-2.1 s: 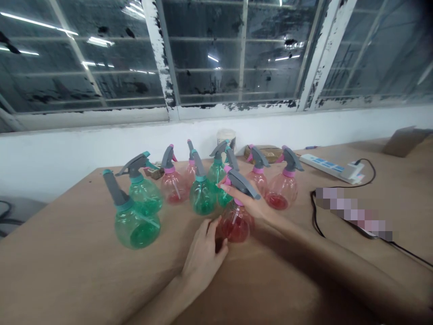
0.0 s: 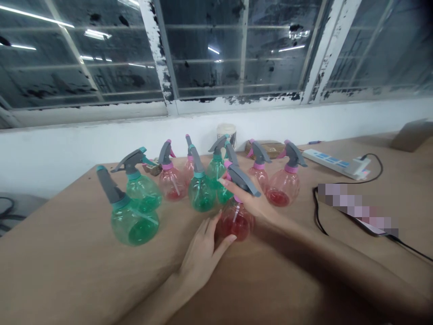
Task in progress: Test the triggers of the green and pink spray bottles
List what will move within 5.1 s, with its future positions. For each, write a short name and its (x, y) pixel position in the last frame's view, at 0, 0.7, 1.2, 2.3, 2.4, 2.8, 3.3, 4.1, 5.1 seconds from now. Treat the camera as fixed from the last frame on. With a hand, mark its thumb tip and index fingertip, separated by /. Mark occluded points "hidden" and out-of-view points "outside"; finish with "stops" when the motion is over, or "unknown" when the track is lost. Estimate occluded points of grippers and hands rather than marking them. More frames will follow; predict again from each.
pink spray bottle: (235, 215) (234, 215) (235, 215) (237, 217) (237, 217) (238, 217) (239, 220) (322, 224) (310, 183)
right hand: (223, 183)/(224, 186) (224, 185)/(221, 178) (223, 184)/(226, 186) (227, 186)/(224, 184) (226, 187)/(224, 183) (226, 186)/(224, 183) (227, 185)/(233, 192) (320, 190)/(318, 185) (310, 158)/(316, 155)

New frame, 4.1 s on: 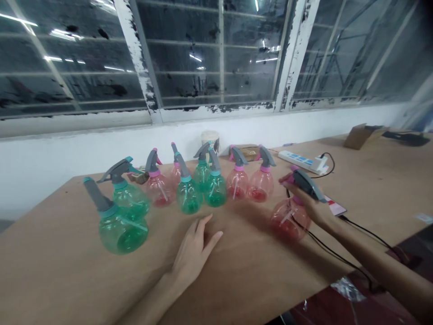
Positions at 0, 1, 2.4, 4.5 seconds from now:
pink spray bottle: (292, 214) (284, 181) stops
green spray bottle: (129, 195) (129, 195) (55, 103) (222, 232)
left hand: (217, 232)/(211, 217) (211, 229)/(210, 222) (53, 57)/(31, 69) (138, 252)/(129, 239)
right hand: (286, 186)/(285, 182) (280, 160)/(285, 157) (289, 214)/(286, 197) (214, 216)/(216, 196)

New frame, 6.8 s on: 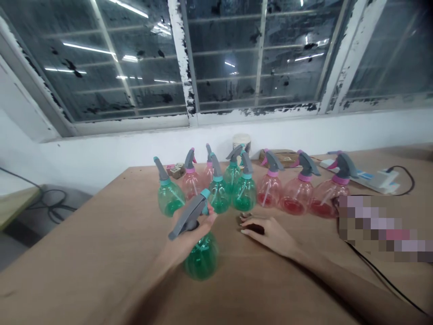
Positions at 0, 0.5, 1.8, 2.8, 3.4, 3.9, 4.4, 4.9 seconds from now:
green spray bottle: (199, 246) (198, 247) (216, 229) (221, 227) stops
right hand: (245, 231)/(240, 228) (247, 230)/(241, 229) (238, 255)/(234, 224) (240, 248)/(234, 223) stops

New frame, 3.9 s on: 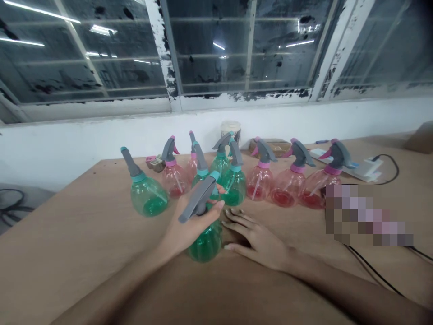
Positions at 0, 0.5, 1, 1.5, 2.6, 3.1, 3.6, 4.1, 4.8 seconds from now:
green spray bottle: (204, 233) (205, 235) (206, 236) (205, 238) (204, 238) (207, 237) (206, 237) (186, 229) (161, 220)

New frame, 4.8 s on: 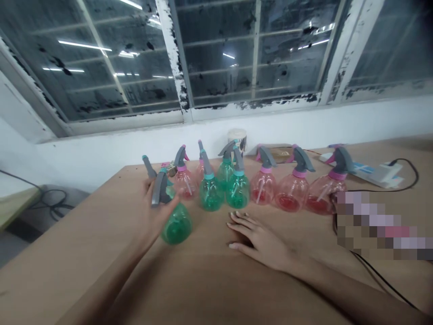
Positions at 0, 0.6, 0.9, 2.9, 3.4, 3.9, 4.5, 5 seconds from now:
green spray bottle: (173, 217) (175, 205) (175, 205) (175, 205) (163, 208) (143, 213) stops
green spray bottle: (154, 181) (154, 181) (154, 181) (154, 181) (152, 187) (156, 187) (161, 187) (161, 187)
green spray bottle: (211, 190) (211, 190) (211, 190) hidden (196, 214) (178, 216) (196, 215) (204, 215)
left hand: (181, 188)/(171, 178) (189, 219)/(173, 203) (219, 194)/(201, 175) unknown

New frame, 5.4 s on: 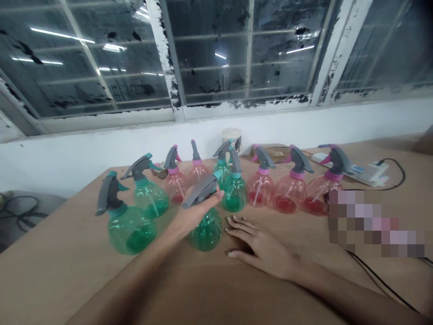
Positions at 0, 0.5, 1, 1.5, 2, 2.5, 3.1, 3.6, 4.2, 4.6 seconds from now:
left hand: (220, 192)/(220, 194) (221, 204)/(225, 187) (221, 204)/(230, 190) (222, 202)/(228, 198) (224, 197)/(224, 197) (228, 197)/(230, 186) unknown

